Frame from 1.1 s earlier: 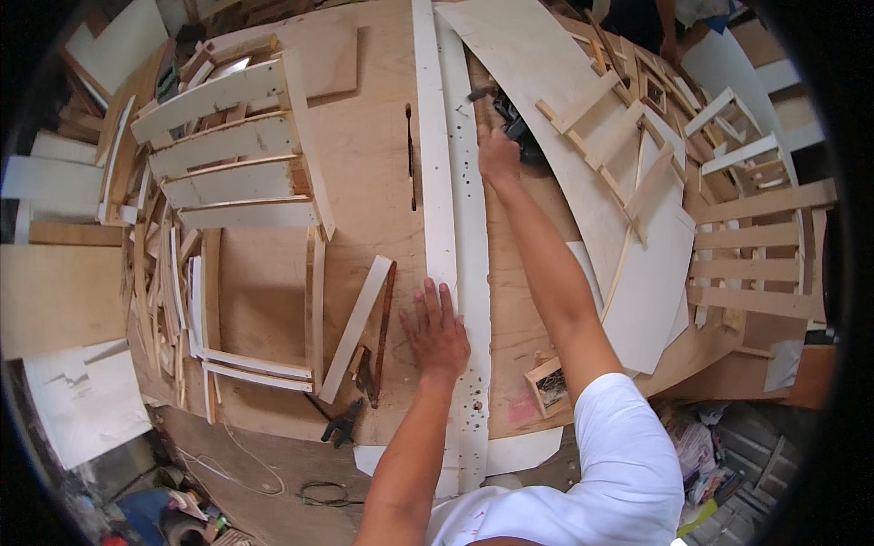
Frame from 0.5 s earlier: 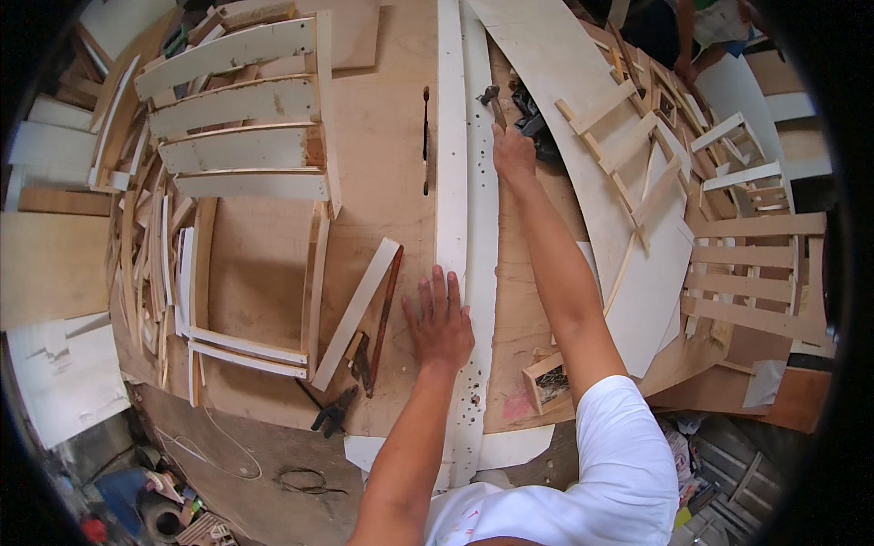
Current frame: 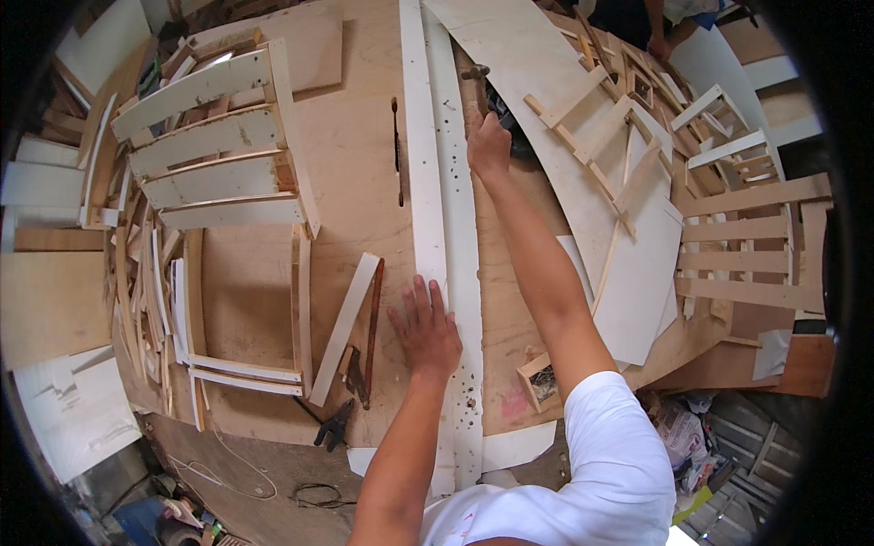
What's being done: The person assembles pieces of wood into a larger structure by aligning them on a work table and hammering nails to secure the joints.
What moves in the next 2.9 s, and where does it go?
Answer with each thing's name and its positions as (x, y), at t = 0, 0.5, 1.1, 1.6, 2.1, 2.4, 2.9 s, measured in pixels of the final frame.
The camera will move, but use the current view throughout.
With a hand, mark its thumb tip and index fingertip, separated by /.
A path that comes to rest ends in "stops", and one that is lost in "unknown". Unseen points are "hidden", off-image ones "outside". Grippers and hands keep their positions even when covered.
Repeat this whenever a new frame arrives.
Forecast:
wooden-handled claw hammer: (481, 94) (461, 104) (455, 97) (483, 276) (491, 332) stops
left hand: (450, 317)/(432, 282) (448, 314)/(429, 281) (444, 314)/(426, 282) (443, 305)/(425, 274) (451, 379)/(444, 350) (421, 446)/(423, 424) (349, 491)/(346, 480)
right hand: (471, 111)/(483, 124) (463, 114)/(477, 122) (453, 114)/(468, 119) (477, 304)/(497, 283) (471, 472)/(477, 457) (493, 450)/(501, 434) (420, 483)/(419, 464)

